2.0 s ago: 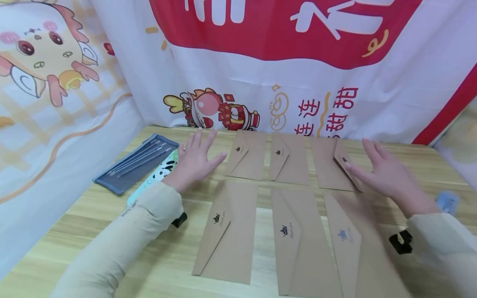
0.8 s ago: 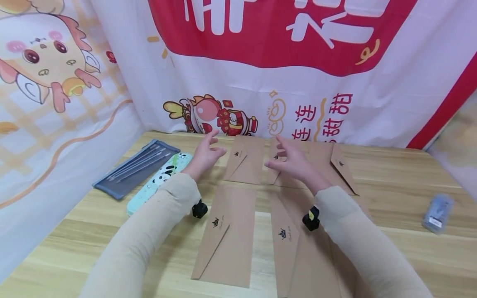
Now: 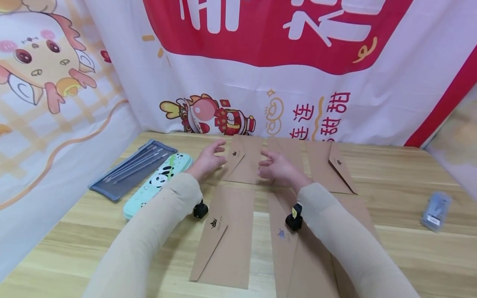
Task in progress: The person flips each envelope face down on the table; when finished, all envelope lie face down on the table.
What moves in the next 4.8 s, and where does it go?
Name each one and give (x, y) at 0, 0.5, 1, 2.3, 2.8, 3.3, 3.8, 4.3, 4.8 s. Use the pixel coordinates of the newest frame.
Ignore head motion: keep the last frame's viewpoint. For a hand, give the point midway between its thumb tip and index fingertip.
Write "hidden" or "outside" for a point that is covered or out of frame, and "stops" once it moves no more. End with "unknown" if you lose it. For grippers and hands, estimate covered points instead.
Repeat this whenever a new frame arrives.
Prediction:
brown paper envelope: (244, 160) (244, 160) (239, 158) (236, 149) (239, 146) (239, 143) (245, 144) (244, 126) (243, 126)
left hand: (223, 150) (223, 156) (220, 156) (229, 137) (233, 136) (233, 136) (239, 131) (224, 141) (223, 147)
right hand: (255, 161) (255, 165) (252, 166) (236, 164) (231, 156) (234, 159) (250, 151) (258, 152) (255, 152)

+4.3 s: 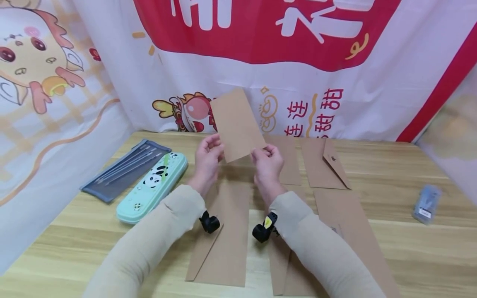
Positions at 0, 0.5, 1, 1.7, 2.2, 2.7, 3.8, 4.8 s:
brown paper envelope: (238, 124) (237, 125) (234, 141) (234, 156) stops
left hand: (219, 140) (217, 146) (211, 156) (209, 165) (208, 166) (229, 152) (265, 162) (260, 160)
right hand: (253, 150) (249, 150) (245, 163) (244, 177) (244, 176) (257, 156) (297, 166) (290, 168)

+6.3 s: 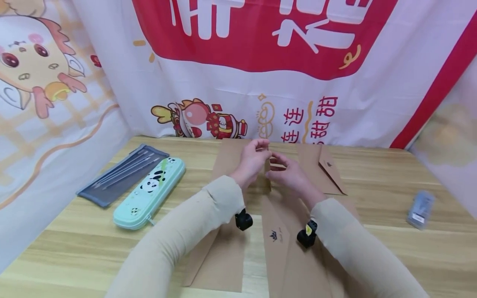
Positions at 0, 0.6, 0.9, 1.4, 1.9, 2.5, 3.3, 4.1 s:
brown paper envelope: (268, 157) (271, 151) (275, 148) (283, 140) (282, 139) (275, 151) (275, 162) (273, 163)
left hand: (267, 147) (272, 145) (278, 149) (260, 159) (261, 159) (254, 168) (254, 177) (256, 167)
right hand: (262, 162) (271, 163) (284, 158) (297, 158) (293, 156) (291, 168) (290, 178) (295, 171)

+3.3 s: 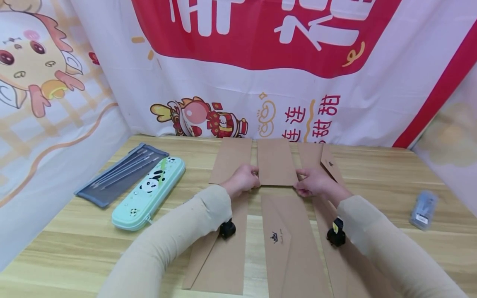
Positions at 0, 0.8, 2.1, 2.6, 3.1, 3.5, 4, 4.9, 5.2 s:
brown paper envelope: (320, 165) (320, 165) (320, 165) (320, 165) (320, 168) (314, 167) (304, 162) (312, 164) (313, 159)
left hand: (255, 177) (257, 167) (310, 178) (307, 178) (304, 178) (299, 172) (296, 163) (311, 155) (316, 155)
right hand: (291, 178) (297, 171) (348, 169) (340, 175) (336, 174) (327, 175) (312, 175) (312, 177) (314, 178)

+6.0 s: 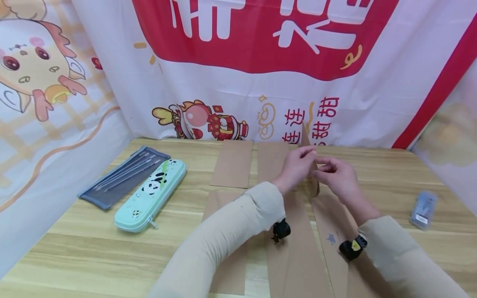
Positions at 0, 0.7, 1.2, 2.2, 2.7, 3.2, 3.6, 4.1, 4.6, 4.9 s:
brown paper envelope: (312, 160) (316, 155) (321, 141) (318, 164) (318, 167) (318, 169) stops
left hand: (313, 149) (307, 156) (299, 165) (300, 178) (301, 183) (300, 181) (295, 175) (275, 175) (240, 186) (219, 193)
right hand: (310, 165) (328, 157) (340, 156) (340, 179) (340, 182) (341, 184) (344, 176) (322, 167) (291, 182) (274, 193)

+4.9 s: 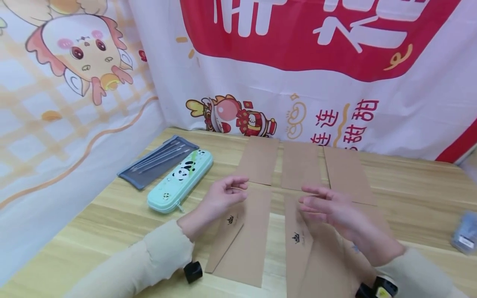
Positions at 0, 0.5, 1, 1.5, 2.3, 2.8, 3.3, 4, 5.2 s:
brown paper envelope: (244, 233) (244, 233) (244, 233) (240, 226) (226, 218) (237, 216) (252, 216) (250, 215) (264, 207)
left hand: (244, 187) (223, 200) (224, 203) (222, 201) (212, 187) (233, 179) (247, 180) (242, 176) (255, 174)
right hand: (299, 193) (275, 211) (266, 213) (262, 213) (243, 208) (244, 207) (254, 197) (236, 194) (258, 192)

